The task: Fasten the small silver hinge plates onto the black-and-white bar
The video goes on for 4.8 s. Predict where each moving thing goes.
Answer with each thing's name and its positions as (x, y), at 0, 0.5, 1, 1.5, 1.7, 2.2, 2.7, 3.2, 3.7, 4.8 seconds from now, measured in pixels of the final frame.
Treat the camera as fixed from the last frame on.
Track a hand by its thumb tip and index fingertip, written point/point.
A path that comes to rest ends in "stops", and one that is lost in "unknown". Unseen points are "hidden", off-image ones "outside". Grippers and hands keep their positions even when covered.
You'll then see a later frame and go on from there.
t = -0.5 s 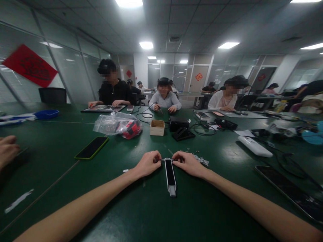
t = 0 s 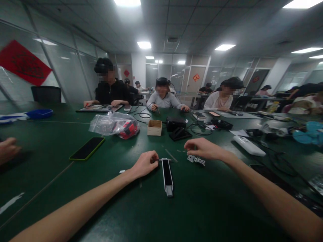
small silver hinge plate: hidden hidden (200, 161) (197, 160) (178, 153) (166, 159) stops
left hand: (157, 162)/(158, 161) (158, 162)/(159, 162) (156, 162)/(158, 161) (156, 156)/(157, 153) (161, 152)/(161, 151) (166, 161)/(166, 160) (160, 160)/(162, 159) (156, 161)/(157, 160) (158, 162)/(159, 161) (159, 163)/(159, 160)
right hand: (188, 154)/(185, 151) (210, 164)/(203, 160) (209, 166)/(206, 165) (200, 160)/(201, 161) (180, 155)/(180, 155) (168, 160)/(167, 161) (170, 159)/(170, 158) (172, 163)/(171, 162) stops

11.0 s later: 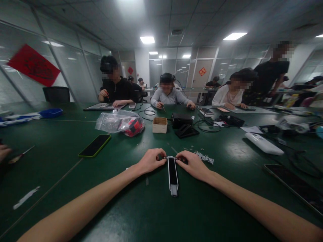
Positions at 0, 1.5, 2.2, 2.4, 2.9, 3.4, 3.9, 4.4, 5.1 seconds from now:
right hand: (177, 161)/(176, 160) (177, 161)/(176, 160) (176, 161)/(175, 160) (176, 161)/(175, 160) (177, 162)/(176, 157) (213, 153)/(210, 151) (211, 155)/(205, 154) (211, 155)/(209, 156) (181, 157)/(178, 159)

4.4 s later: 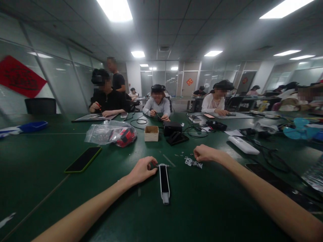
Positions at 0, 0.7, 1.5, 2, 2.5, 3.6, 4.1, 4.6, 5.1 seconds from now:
right hand: (200, 160)/(199, 161) (172, 164)/(170, 166) (171, 165)/(168, 166) (171, 164)/(168, 165) (170, 165)/(167, 166) (169, 168)/(167, 165) stops

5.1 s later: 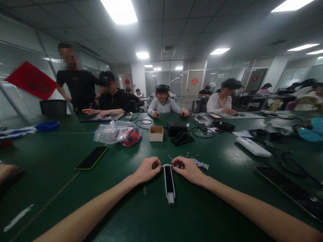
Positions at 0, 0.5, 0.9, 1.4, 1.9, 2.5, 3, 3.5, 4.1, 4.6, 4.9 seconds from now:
right hand: (173, 167)/(171, 165) (186, 154)/(183, 151) (204, 157)/(200, 157) (212, 166)/(206, 165) (211, 164)/(210, 164) (177, 164)/(174, 165) (175, 165)/(173, 165) (175, 165)/(173, 165) (174, 168)/(173, 166) stops

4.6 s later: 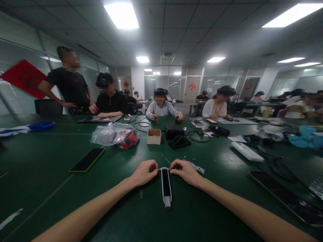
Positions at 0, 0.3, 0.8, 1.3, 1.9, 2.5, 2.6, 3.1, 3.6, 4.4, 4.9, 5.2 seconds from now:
small silver hinge plate: hidden hidden hidden hidden hidden hidden (189, 163) (189, 160) (177, 159) (163, 168) stops
right hand: (170, 172)/(170, 170) (171, 173)/(170, 170) (172, 172)/(170, 170) (170, 172)/(169, 169) (192, 160)/(188, 160) (192, 162)/(188, 164) (192, 162)/(189, 164) (195, 162)/(190, 161) (178, 161)/(177, 160) (164, 167)/(165, 166) (174, 171)/(172, 170) (173, 172)/(171, 171)

